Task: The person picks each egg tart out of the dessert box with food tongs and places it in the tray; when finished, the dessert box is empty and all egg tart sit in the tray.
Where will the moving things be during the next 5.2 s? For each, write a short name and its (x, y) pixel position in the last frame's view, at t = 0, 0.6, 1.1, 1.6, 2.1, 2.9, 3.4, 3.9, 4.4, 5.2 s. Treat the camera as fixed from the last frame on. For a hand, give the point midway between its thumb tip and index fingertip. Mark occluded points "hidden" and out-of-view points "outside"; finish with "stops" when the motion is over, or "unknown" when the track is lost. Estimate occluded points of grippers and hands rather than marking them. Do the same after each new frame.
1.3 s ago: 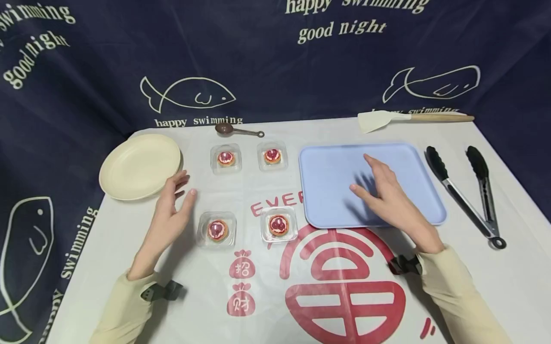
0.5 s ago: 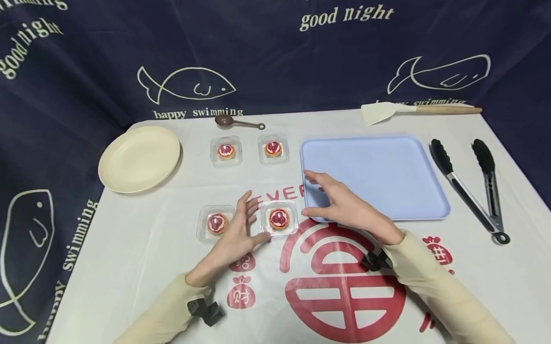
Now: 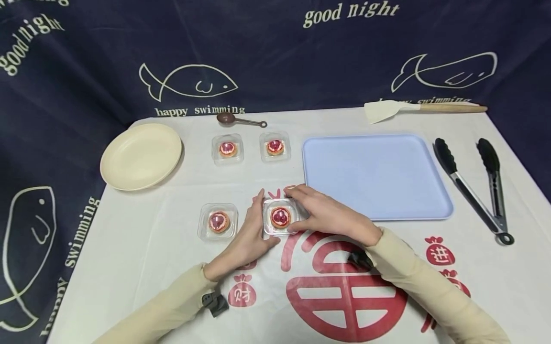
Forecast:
clear plastic clamshell dessert box: (281, 217) (281, 216) (280, 216) (281, 214) (281, 215) (280, 215) (281, 229) (284, 241) (283, 243) (283, 248)
left hand: (276, 215) (278, 211) (279, 210) (279, 210) (282, 213) (283, 213) (281, 233) (284, 260) (283, 266) (242, 219)
right hand: (291, 211) (289, 216) (289, 215) (289, 214) (291, 215) (294, 208) (293, 233) (291, 259) (290, 266) (262, 224)

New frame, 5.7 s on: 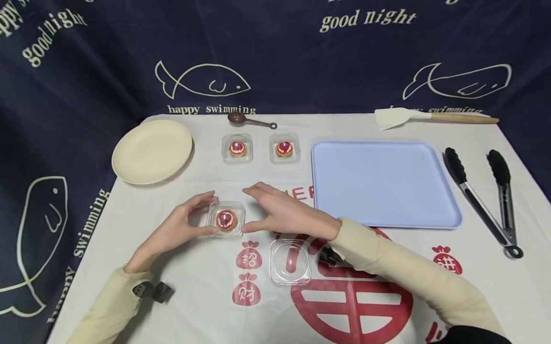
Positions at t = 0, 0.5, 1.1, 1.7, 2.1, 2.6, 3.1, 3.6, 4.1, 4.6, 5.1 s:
clear plastic clamshell dessert box: (226, 220) (227, 219) (226, 219) (225, 219) (226, 218) (226, 218) (226, 217) (222, 216) (221, 220) (225, 240) (226, 245)
left hand: (221, 213) (226, 220) (224, 220) (225, 217) (224, 219) (225, 219) (224, 220) (219, 215) (217, 214) (223, 253) (226, 275)
right hand: (247, 210) (236, 223) (238, 225) (237, 224) (242, 222) (241, 220) (239, 222) (233, 208) (237, 226) (236, 253) (244, 279)

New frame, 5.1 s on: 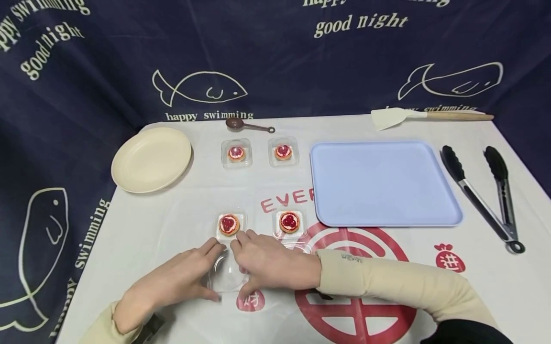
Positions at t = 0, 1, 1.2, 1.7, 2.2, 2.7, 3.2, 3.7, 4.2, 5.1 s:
left hand: (229, 280) (244, 213) (253, 181) (276, 148) (280, 150) (284, 157) (284, 158) (284, 156) (284, 145) (287, 145)
right hand: (246, 283) (288, 176) (297, 158) (297, 141) (291, 146) (292, 149) (292, 148) (292, 148) (292, 145) (297, 149)

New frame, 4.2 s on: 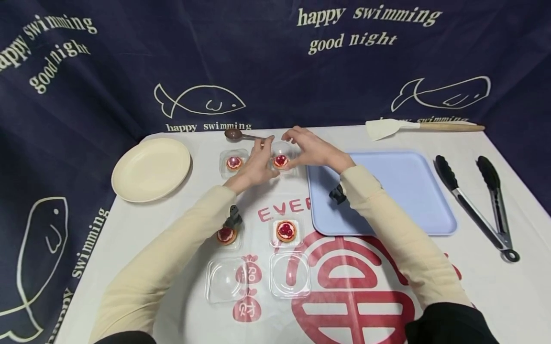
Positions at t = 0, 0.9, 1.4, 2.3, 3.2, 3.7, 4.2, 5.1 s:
clear plastic clamshell dessert box: (282, 157) (279, 159) (280, 170) (281, 182) (277, 185) stops
left hand: (281, 154) (283, 154) (279, 170) (282, 192) (249, 161) (230, 163) stops
right hand: (288, 154) (293, 158) (291, 173) (295, 192) (298, 184) (291, 182) (273, 170) (246, 163)

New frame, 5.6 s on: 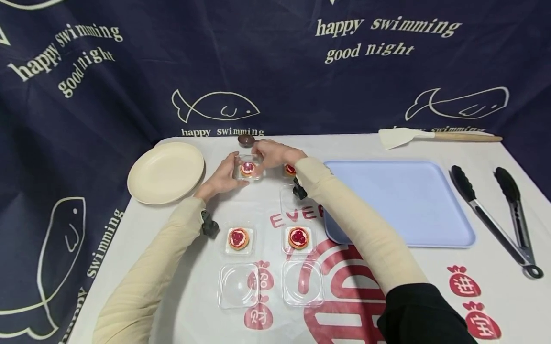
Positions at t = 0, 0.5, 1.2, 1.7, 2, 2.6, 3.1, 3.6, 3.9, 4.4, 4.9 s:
clear plastic clamshell dessert box: (248, 168) (248, 167) (249, 167) (248, 167) (247, 166) (248, 174) (249, 185) stops
left hand: (248, 166) (248, 167) (247, 167) (244, 169) (243, 165) (243, 170) (246, 191) (245, 196) (244, 194) (279, 218) (296, 232)
right hand: (258, 165) (258, 165) (258, 166) (256, 164) (262, 153) (260, 172) (261, 192) (262, 200) (264, 199) (301, 182) (402, 173)

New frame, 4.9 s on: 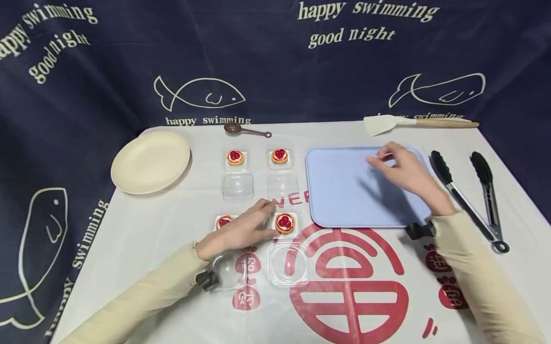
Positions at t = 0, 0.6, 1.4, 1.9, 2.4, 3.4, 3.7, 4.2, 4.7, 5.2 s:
egg tart with red berry topping: (285, 224) (285, 224) (285, 224) (285, 224) (285, 224) (292, 206) (325, 167) stops
black and steel food tongs: (477, 202) (474, 201) (413, 169) (346, 205) (342, 206) (349, 198) (379, 172) (379, 171) (377, 170) (368, 175)
right hand: (384, 159) (480, 191) (411, 166) (343, 207) (335, 212) (343, 204) (372, 176) (371, 172) (373, 171) (365, 174)

